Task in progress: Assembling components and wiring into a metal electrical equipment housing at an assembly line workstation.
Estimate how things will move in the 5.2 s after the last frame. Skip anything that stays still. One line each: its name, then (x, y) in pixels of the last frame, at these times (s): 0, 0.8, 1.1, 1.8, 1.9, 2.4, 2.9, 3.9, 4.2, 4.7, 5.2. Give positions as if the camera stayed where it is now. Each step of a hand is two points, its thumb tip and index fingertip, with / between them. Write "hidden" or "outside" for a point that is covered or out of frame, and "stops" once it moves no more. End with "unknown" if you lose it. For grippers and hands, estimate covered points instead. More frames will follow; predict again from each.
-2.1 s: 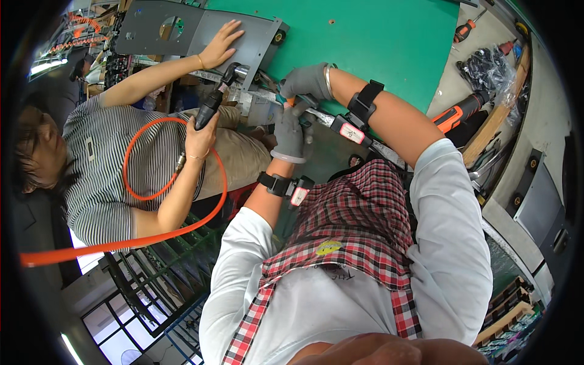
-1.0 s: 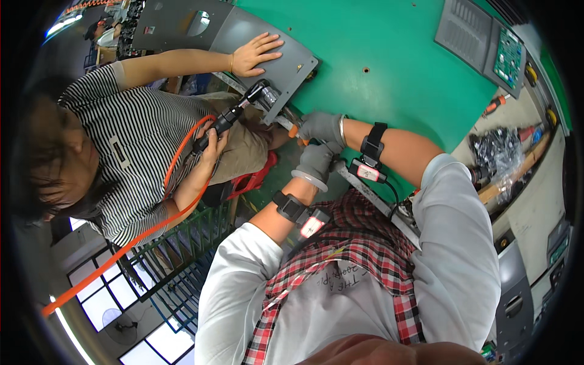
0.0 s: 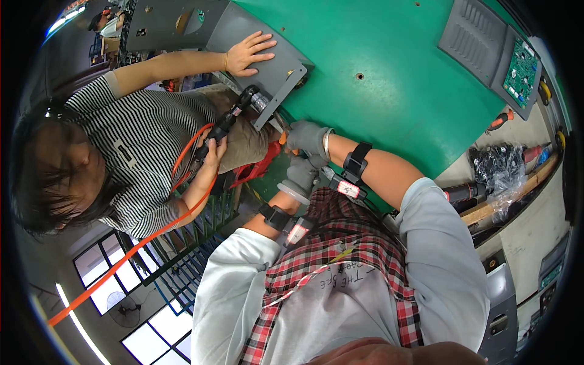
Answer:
teal-handled long-nose pliers: (287, 130) (283, 122) (291, 110) (300, 140) (298, 141) (293, 132) (285, 124) (282, 123) (280, 122) (294, 126) (284, 126)
left hand: (320, 165)/(318, 157) (320, 168)/(318, 158) (322, 166)/(325, 162) (314, 174)/(322, 178) (307, 170)/(315, 175) (306, 166)/(308, 161) (303, 164)/(307, 154) (305, 160)/(304, 154) (308, 156)/(304, 148) (314, 175)/(314, 169) (310, 174)/(310, 166)
right hand: (285, 150)/(288, 145) (303, 145)/(299, 141) (289, 141)/(295, 130) (298, 155)/(301, 159) (298, 159)/(300, 160) (291, 137)/(288, 137) (291, 138)/(286, 136) (288, 139)/(281, 135) (281, 136)/(273, 134) (291, 154)/(289, 144) (283, 152)/(288, 142)

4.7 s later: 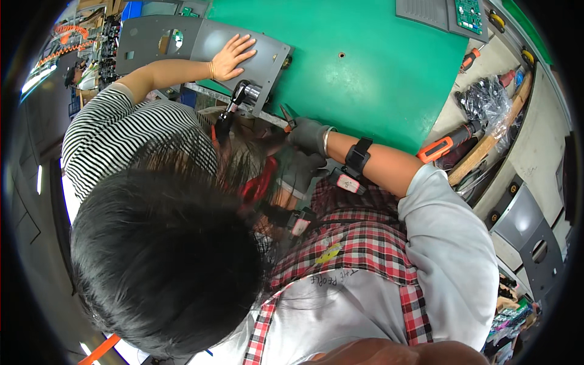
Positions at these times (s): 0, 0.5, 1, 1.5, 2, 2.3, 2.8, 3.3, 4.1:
teal-handled long-nose pliers: (289, 119) (280, 119) (292, 120) (277, 115) (274, 110) (274, 109) (276, 109) (278, 109) (275, 102)
left hand: (320, 161)/(318, 156) (315, 161)/(314, 153) (309, 148)/(312, 144) (305, 146)/(302, 143) (311, 139)/(307, 129) (318, 132)/(313, 125) (320, 136)/(315, 127) (324, 135)/(318, 124) (316, 130)/(312, 117)
right hand: (292, 146)/(289, 138) (285, 143)/(287, 134) (298, 131)/(296, 134) (277, 135)/(279, 137) (276, 134)/(285, 120) (283, 137)/(286, 120) (282, 131)/(291, 114) (287, 131)/(296, 114) (280, 123)/(287, 121)

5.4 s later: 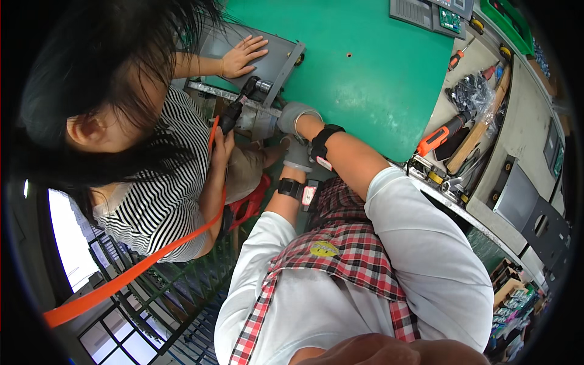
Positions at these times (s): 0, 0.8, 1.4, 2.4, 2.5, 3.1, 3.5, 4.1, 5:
teal-handled long-nose pliers: (282, 104) (281, 103) (284, 104) (337, 102) (333, 103) (297, 108) (289, 117) (315, 93) hidden
left hand: (311, 140)/(309, 130) (310, 144)/(306, 139) (313, 147)/(305, 127) (333, 152)/(335, 151) (333, 153)/(334, 152) (324, 180)/(325, 178) (331, 181)/(330, 178) (328, 186)/(326, 183) (332, 191)/(328, 187)
right hand: (286, 123)/(289, 122) (283, 122)/(285, 121) (287, 121)/(293, 116) (348, 121)/(340, 109) (346, 120)/(337, 109) (303, 117)/(303, 108) (297, 125)/(299, 119) (333, 107)/(326, 99) (303, 105)/(301, 98)

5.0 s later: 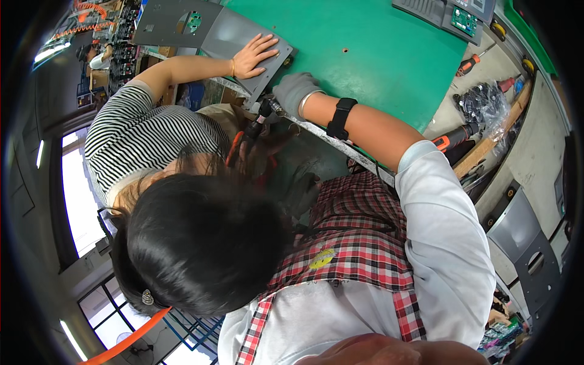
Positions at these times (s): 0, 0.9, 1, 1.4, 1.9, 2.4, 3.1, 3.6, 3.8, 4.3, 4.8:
teal-handled long-nose pliers: hidden (322, 83) (322, 84) (324, 80) (326, 72) (356, 62) (372, 71) (382, 79) (387, 82) (398, 97) (411, 97)
left hand: (319, 186)/(317, 182) (322, 185)/(318, 179) (323, 185)/(318, 178) (324, 185)/(319, 177) (324, 184)/(319, 176) (316, 182)/(312, 174) (306, 195)/(303, 191) (307, 190)/(307, 187) (305, 190)/(303, 187) (304, 186)/(299, 182) (311, 186)/(305, 181)
right hand: (296, 100)/(295, 92) (343, 91)/(332, 81) (343, 91)/(332, 80) (340, 90)/(329, 74) (340, 85)/(333, 65) (360, 85)/(363, 63) (383, 99)/(380, 82) (380, 92)/(379, 81) (378, 94)/(381, 87) (388, 107)/(392, 98) (404, 107)/(403, 98)

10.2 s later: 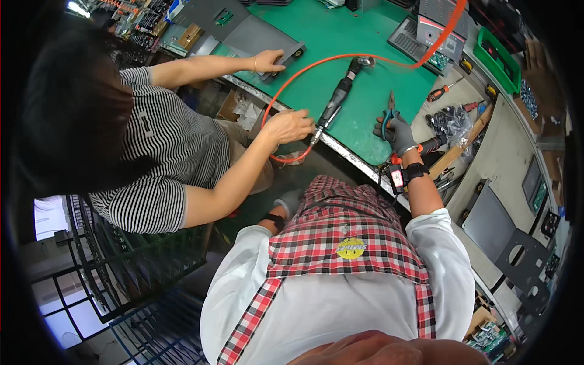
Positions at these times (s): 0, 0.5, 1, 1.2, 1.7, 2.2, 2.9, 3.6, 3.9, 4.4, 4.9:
teal-handled long-nose pliers: (390, 111) (392, 106) (394, 124) (387, 150) (347, 124) (331, 124) (364, 57) (381, 70) (338, 70) (325, 69) (266, 113)
left hand: (303, 199)/(303, 196) (300, 202)/(298, 202) (305, 199)/(303, 197) (305, 198)/(303, 196) (314, 163)/(326, 158) (320, 164)/(310, 149) (289, 128)/(285, 124) (321, 109)/(325, 99) (319, 91)/(326, 86) (313, 90)/(319, 84) (289, 168)/(288, 162)
right hand: (390, 121)/(386, 114) (392, 109)/(393, 106) (400, 131)/(397, 126) (397, 157)/(389, 147) (343, 150)/(333, 131) (299, 150)/(304, 123) (359, 78)/(343, 51) (378, 90)/(371, 63) (340, 82)/(328, 57) (317, 76)/(312, 52) (350, 121)/(347, 103)

